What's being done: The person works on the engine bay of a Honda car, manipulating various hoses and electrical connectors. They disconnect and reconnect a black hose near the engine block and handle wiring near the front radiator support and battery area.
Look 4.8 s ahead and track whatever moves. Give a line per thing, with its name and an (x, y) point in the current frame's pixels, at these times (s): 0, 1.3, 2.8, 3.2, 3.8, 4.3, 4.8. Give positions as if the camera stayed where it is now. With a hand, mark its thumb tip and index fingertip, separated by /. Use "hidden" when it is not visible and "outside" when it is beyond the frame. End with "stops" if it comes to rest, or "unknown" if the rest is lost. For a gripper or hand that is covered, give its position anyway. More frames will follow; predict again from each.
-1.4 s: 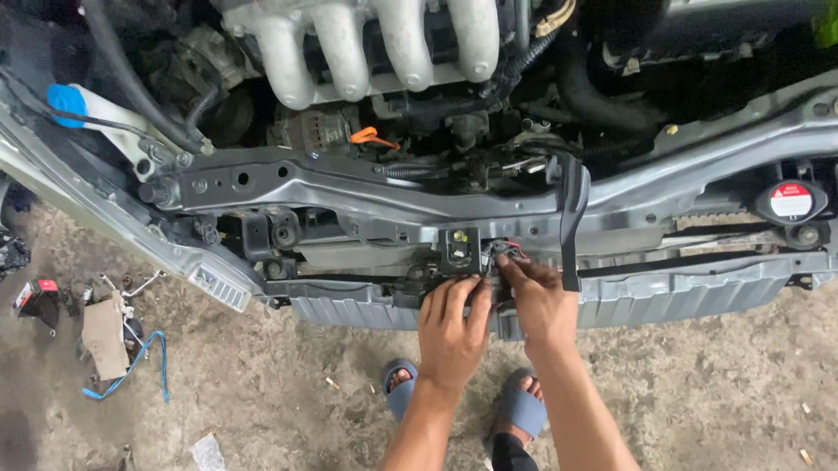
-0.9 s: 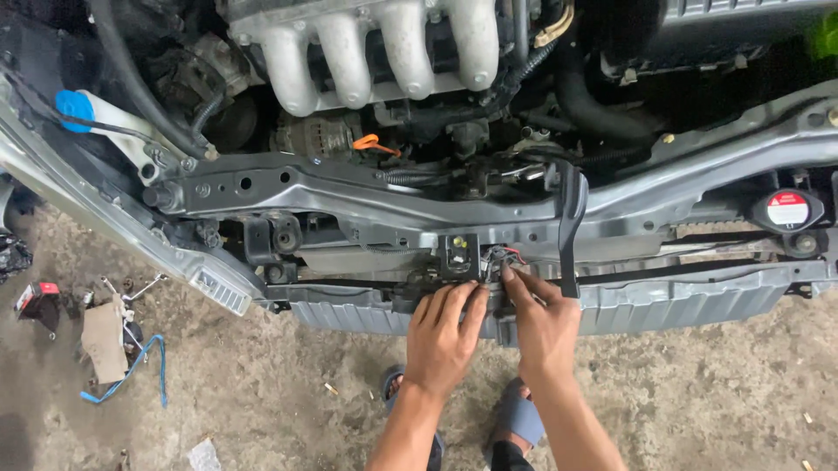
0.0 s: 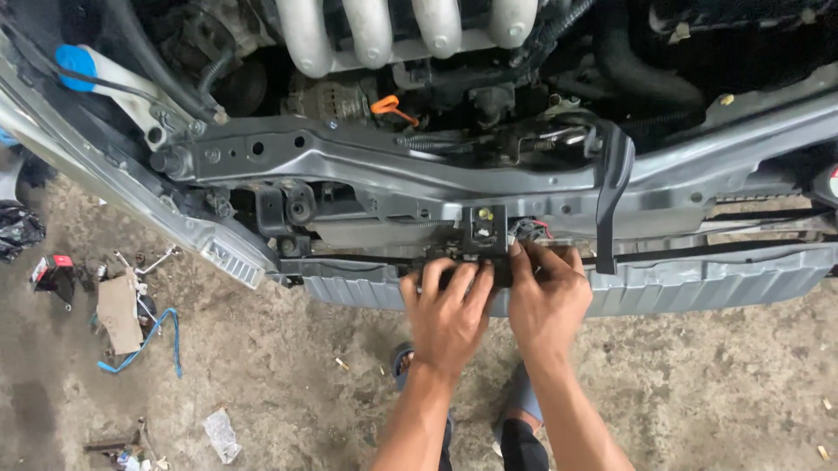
left hand: (481, 275)/(491, 266) (474, 247)/(480, 237) (491, 259)/(475, 226) (480, 238)/(479, 230) (471, 137)/(469, 114) (477, 132)/(476, 136) (478, 131)/(480, 138)
right hand: (513, 242)/(520, 242) (516, 233)/(517, 226) (521, 245)/(518, 222) (517, 255)/(512, 224) (585, 145)/(593, 101) (591, 145)/(583, 103) (652, 147)/(641, 160)

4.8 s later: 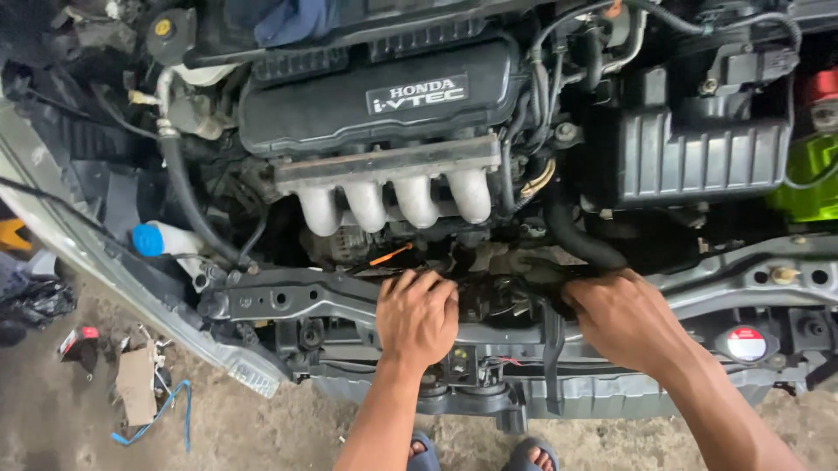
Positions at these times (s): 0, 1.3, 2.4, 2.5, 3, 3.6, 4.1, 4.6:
thick black radiator hose: (571, 238) (571, 238) (567, 240) (566, 240) (569, 239) (567, 231) (559, 217) (557, 219)
right hand: (588, 306)/(583, 313) (503, 184)/(513, 205) (588, 272)/(619, 265) (589, 273)/(614, 261) (593, 271)/(611, 263) (573, 248)/(573, 249) (557, 232)/(545, 242) (561, 239)/(553, 248)

